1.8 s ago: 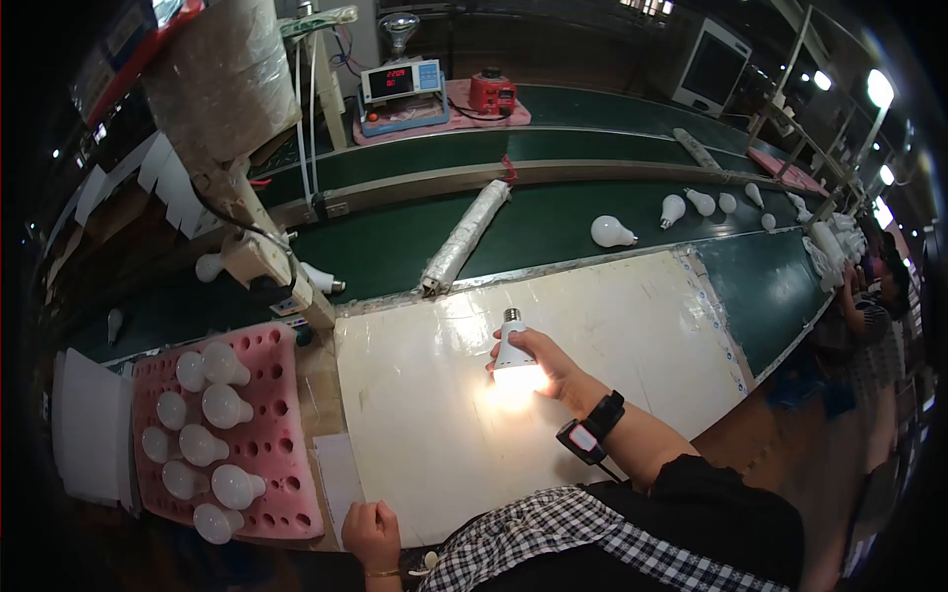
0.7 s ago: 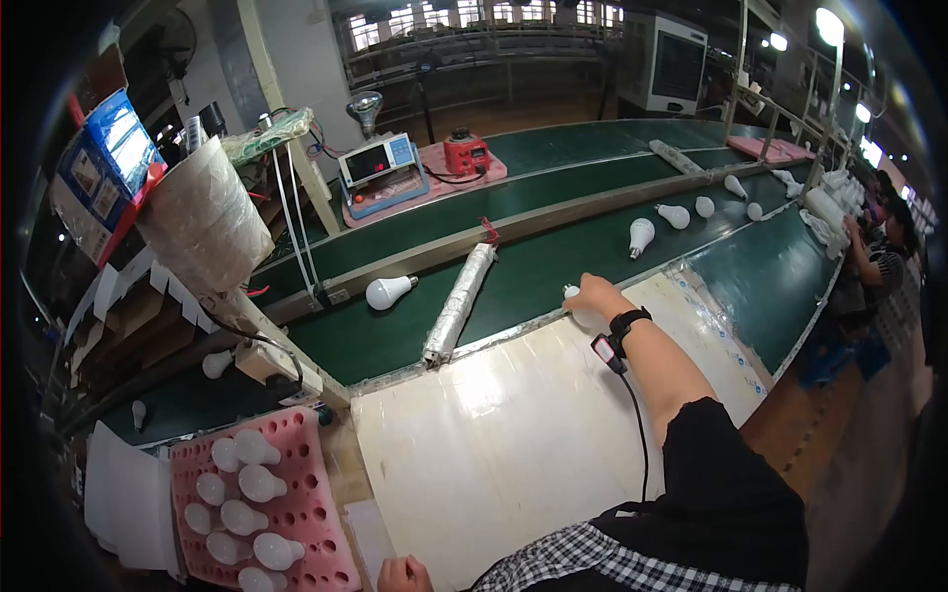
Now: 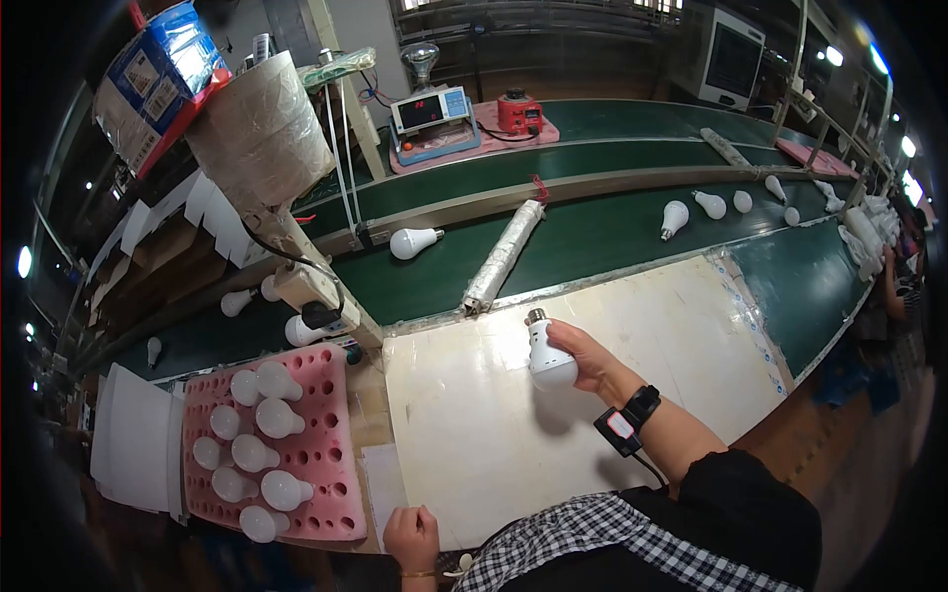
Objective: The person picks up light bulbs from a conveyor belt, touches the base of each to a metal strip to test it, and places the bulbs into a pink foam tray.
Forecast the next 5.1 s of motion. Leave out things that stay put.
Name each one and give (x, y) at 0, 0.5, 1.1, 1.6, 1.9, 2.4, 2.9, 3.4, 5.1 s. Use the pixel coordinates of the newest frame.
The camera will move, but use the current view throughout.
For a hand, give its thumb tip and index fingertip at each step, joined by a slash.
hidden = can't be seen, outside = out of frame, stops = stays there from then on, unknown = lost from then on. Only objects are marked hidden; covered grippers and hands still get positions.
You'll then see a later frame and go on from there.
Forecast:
white light bulb: (550, 355) (542, 370) (541, 364) (483, 286) (436, 240) stops
white light bulb: (674, 219) (674, 219) (674, 219) (674, 219) (674, 219) (613, 233) (521, 345) (505, 384) (343, 264)
white light bulb: (711, 204) (711, 204) (711, 204) (711, 204) (711, 204) (711, 204) (711, 204) (711, 204) (614, 238)
right hand: (547, 323)/(527, 326) (539, 343)/(524, 336) (539, 336)/(528, 329) (492, 247)/(491, 254) unknown

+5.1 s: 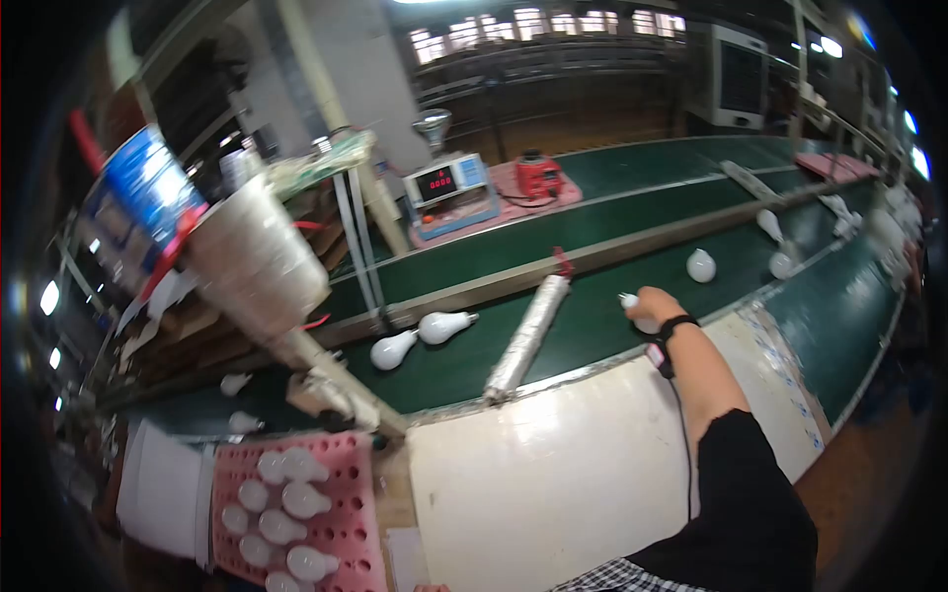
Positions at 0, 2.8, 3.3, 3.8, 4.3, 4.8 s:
white light bulb: (640, 312) (380, 334) stops
white light bulb: (701, 265) hidden (564, 457) (567, 466) (564, 476) (558, 467)

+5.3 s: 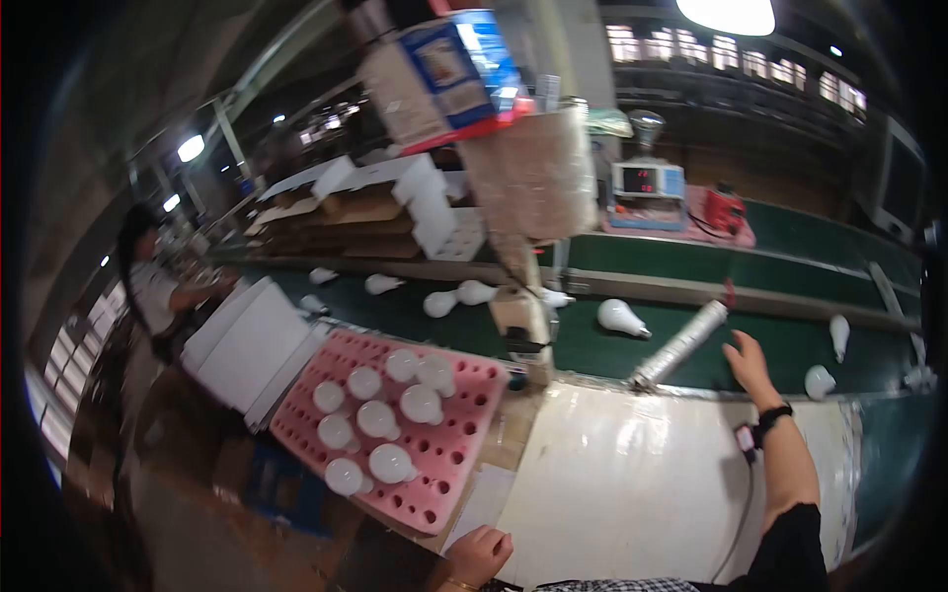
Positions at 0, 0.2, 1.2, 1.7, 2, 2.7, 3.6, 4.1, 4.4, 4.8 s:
white light bulb: (819, 382) (798, 396) (672, 453) (674, 474) (677, 471) (685, 464) (561, 304) stops
white light bulb: (840, 334) (840, 334) (840, 334) (840, 334) (840, 334) (840, 334) (784, 327) (747, 385) (709, 425) (688, 447)
right hand: (729, 350)/(735, 335) (804, 375)/(814, 362) (697, 416)/(683, 414) (694, 433)/(683, 428) (690, 440)/(681, 430) (689, 437)/(684, 426) (771, 361)/(776, 337) (753, 385)/(764, 369) (701, 426)/(714, 411) (699, 426)/(688, 425)

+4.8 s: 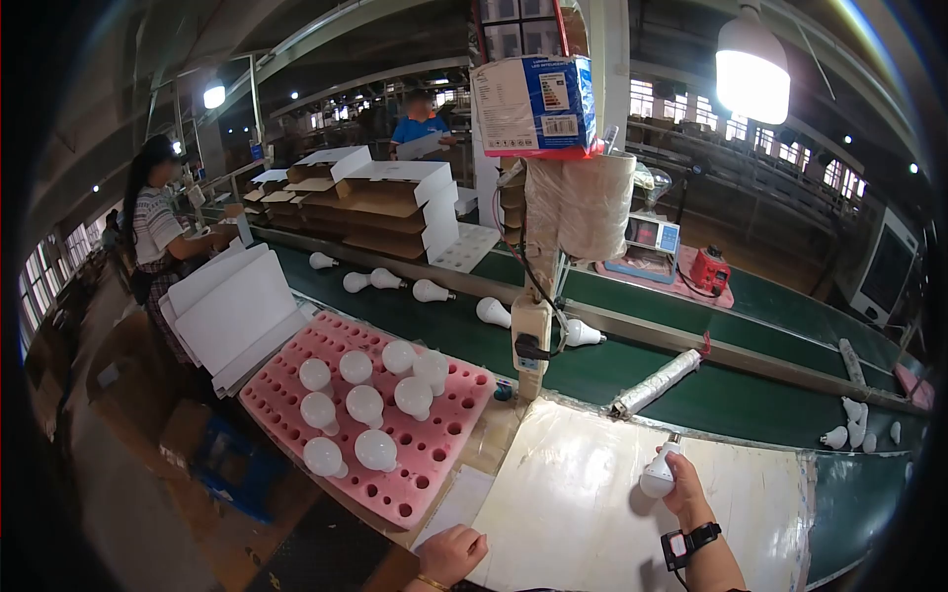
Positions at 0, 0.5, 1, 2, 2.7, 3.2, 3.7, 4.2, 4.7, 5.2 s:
white light bulb: (659, 471) (650, 478) (653, 482) (648, 485) (552, 325) stops
white light bulb: (834, 437) (834, 437) (834, 437) (834, 437) (834, 437) (795, 422) (729, 433) (633, 485) (631, 486) (624, 474)

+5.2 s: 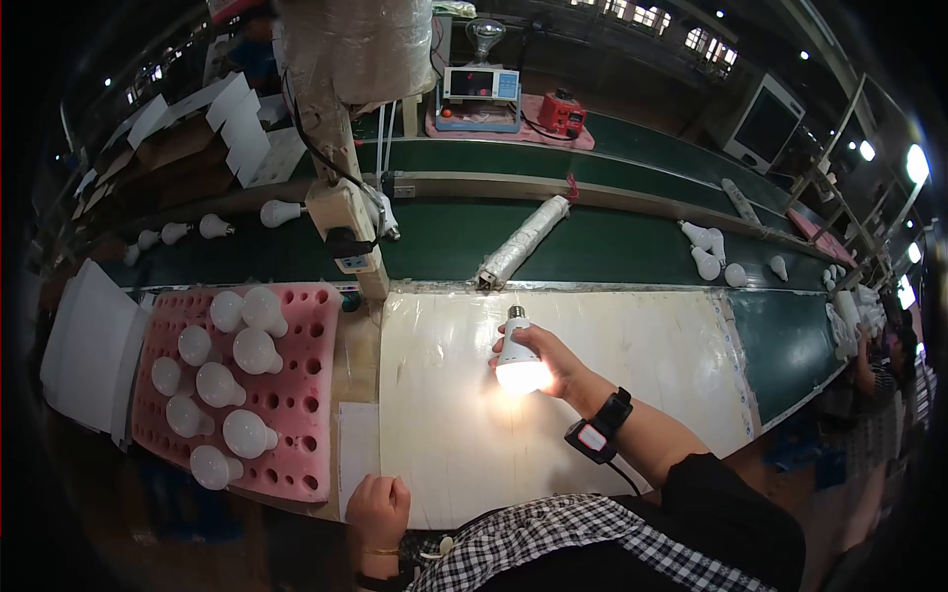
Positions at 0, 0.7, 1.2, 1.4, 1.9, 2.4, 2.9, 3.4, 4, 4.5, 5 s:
white light bulb: (518, 358) (494, 206) stops
left hand: (399, 482)/(393, 491) (397, 482)/(396, 489) (408, 396)/(406, 387) (445, 270)/(414, 221) (406, 129)/(403, 96) (404, 123)/(409, 96) (413, 130)/(410, 102) (403, 130)/(415, 110) (451, 160)/(400, 121) (480, 487)/(474, 486) (474, 268)/(433, 224)
right hand: (517, 330)/(502, 329) (523, 373)/(510, 365) (627, 402)/(607, 394) (631, 396)/(611, 391) (637, 394)/(615, 381) (637, 393)/(615, 380) (636, 395)/(614, 383) (626, 400)/(606, 392) stops

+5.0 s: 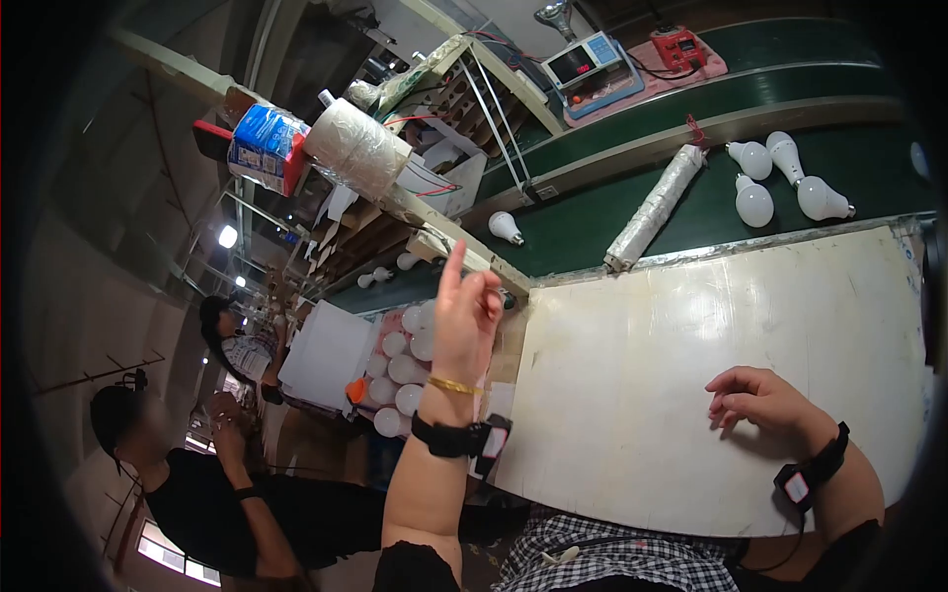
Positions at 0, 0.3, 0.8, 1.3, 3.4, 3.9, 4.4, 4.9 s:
white light bulb: (822, 200) (822, 200) (822, 200) (766, 213) (502, 240) stops
white light bulb: (785, 157) (785, 157) (785, 157) (785, 157) (785, 157) (785, 157) (703, 217) (658, 267)
left hand: (477, 275)/(462, 245) (429, 179)/(414, 172) (547, 475)/(543, 482) (548, 468)/(547, 474) (444, 199)/(443, 193) (469, 271)/(473, 255) (552, 468)/(548, 477) (552, 469)/(549, 473)
right hand: (724, 400)/(712, 394) (729, 396)/(714, 391) (753, 338)/(749, 319) (773, 239)/(783, 211) (515, 210)/(497, 196) (456, 209)/(430, 181) (723, 237)/(719, 209) (677, 236)/(664, 241)

